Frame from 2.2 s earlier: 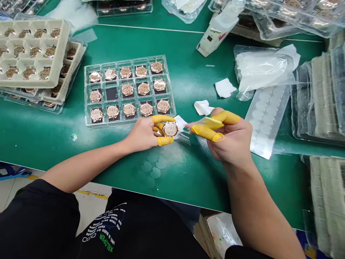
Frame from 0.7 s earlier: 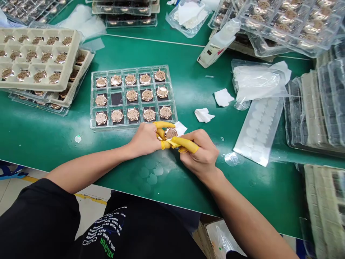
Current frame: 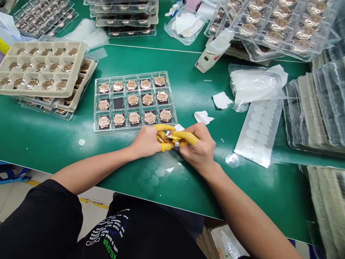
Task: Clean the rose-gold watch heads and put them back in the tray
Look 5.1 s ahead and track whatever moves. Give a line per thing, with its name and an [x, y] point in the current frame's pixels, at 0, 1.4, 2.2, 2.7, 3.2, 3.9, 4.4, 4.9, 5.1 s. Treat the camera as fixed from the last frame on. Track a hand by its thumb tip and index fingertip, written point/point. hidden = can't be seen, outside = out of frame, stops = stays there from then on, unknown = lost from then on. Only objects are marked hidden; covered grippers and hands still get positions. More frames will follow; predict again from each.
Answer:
rose-gold watch head: [169, 136] [118, 103] stops
rose-gold watch head: [133, 100] [133, 100] [164, 115] [168, 131] [169, 132] [169, 135] [170, 134] [173, 140] [172, 138]
small yellow cloth: [177, 140] [214, 115] stops
crumpled white wipe: [203, 117] [203, 117] [203, 117] [203, 117] [203, 121] [183, 140] [204, 124] [215, 118] [215, 118]
small flat white cloth: [179, 127] hidden [176, 133] [178, 133] [180, 133] [178, 130] [180, 135] [181, 130] [181, 130]
left hand: [172, 148]/[175, 132] [171, 147]/[169, 143] [174, 146]/[174, 133] [172, 145]/[171, 126] [172, 144]/[170, 126] [173, 146]/[173, 128] [174, 145]/[172, 127] [174, 150]/[175, 134] [176, 150]/[175, 131]
right hand: [186, 138]/[177, 139] [125, 96]/[126, 93] [159, 111]/[166, 100] [167, 130]/[172, 125] [196, 120]/[193, 120] [174, 134]/[172, 133] [191, 123]/[192, 116] [187, 138]/[182, 130] [186, 137]/[186, 137]

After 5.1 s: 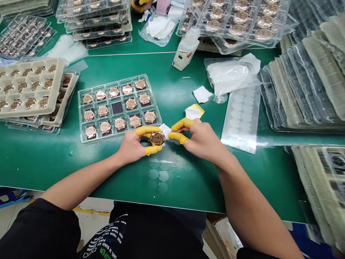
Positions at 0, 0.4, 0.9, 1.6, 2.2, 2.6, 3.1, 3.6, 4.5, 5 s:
small yellow cloth: [197, 109] [197, 109] [197, 109] [197, 109] [197, 109] [197, 109] [205, 115] [171, 131] [163, 138] [163, 141]
crumpled white wipe: [192, 114] [192, 114] [192, 114] [192, 114] [191, 120] [195, 136] stops
right hand: [171, 136]/[171, 135] [173, 131]/[175, 131] [159, 136]/[161, 137] [158, 136]/[161, 137] [189, 120]/[191, 117] [203, 107]/[207, 101] [194, 116]/[200, 113] [165, 134]/[170, 132] [170, 139]/[161, 143] [170, 138]/[159, 142]

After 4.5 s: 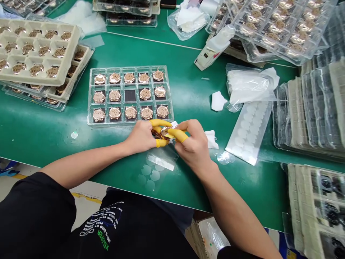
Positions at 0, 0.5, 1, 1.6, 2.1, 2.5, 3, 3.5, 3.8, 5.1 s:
rose-gold watch head: [167, 133] [168, 134] [167, 133] [168, 133] [149, 94] [129, 96] stops
rose-gold watch head: [144, 94] [144, 94] [144, 94] [144, 94] [144, 94] [147, 97] [161, 96] [168, 137] [169, 130] [168, 131]
small yellow cloth: [172, 135] [172, 137] [190, 119] [208, 100] stops
crumpled white wipe: [211, 140] [211, 140] [211, 140] [211, 140] [211, 140] [211, 140] [211, 140] [211, 140] [212, 139] [238, 29]
left hand: [167, 143]/[171, 128] [167, 143]/[171, 127] [168, 143]/[171, 126] [169, 143]/[174, 126] [167, 140]/[175, 129] [163, 139]/[175, 134] [170, 141]/[174, 130] [168, 148]/[173, 132] [170, 141]/[170, 124] [169, 141]/[171, 126]
right hand: [181, 136]/[172, 139] [182, 135]/[171, 137] [184, 135]/[171, 134] [176, 131]/[177, 117] [151, 96]/[153, 90] [149, 95]/[152, 94] [157, 101]/[162, 88] [170, 138]/[173, 122] [206, 139]/[204, 136] [229, 21]/[240, 31]

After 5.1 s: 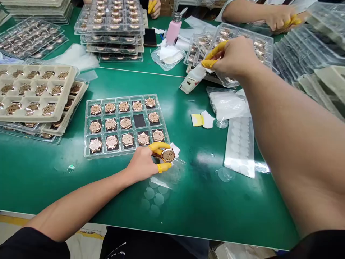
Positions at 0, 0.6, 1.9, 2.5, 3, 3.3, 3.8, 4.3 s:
rose-gold watch head: [168, 155] [168, 154] [168, 156] [168, 155] [172, 162] [176, 169] [173, 164] [169, 157]
crumpled white wipe: [210, 66] hidden [196, 150] [197, 149] [200, 161] [200, 159] [198, 156] [197, 152]
left hand: [170, 166]/[170, 149] [171, 166]/[169, 147] [171, 166]/[169, 147] [171, 166]/[170, 148] [173, 172]/[174, 155] [176, 176]/[179, 165] [173, 176]/[176, 158] [173, 171]/[170, 149]

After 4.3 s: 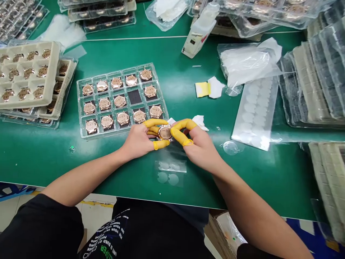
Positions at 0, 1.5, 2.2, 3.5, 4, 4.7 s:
right hand: [174, 133]/[173, 133] [172, 133]/[173, 134] [192, 119]/[194, 123] [167, 136]/[167, 135] [168, 139]/[166, 135] [168, 141]/[167, 134]

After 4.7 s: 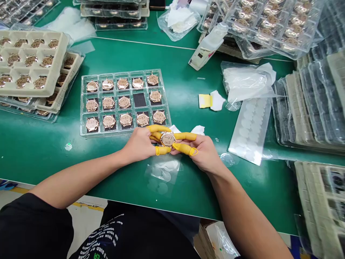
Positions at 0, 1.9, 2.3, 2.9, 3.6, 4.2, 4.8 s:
rose-gold watch head: [168, 139] [140, 102] stops
rose-gold watch head: [155, 96] [155, 96] [155, 96] [154, 100] [169, 143] [168, 138] [168, 139]
crumpled white wipe: [198, 130] [198, 130] [198, 130] [198, 130] [198, 130] [188, 140] [185, 141]
small flat white cloth: [175, 129] [169, 136] [172, 135] [171, 135] [175, 130] stops
left hand: [171, 153]/[170, 133] [167, 155]/[179, 158] [160, 149]/[178, 155] [164, 146]/[174, 149] [168, 153]/[171, 135] [170, 150]/[169, 131] [170, 150]/[169, 131]
right hand: [171, 148]/[169, 139] [156, 102]/[158, 97] [203, 105]/[209, 96] [155, 102]/[158, 94] [168, 142]/[171, 132] [182, 135]/[181, 136] [173, 138]/[174, 137]

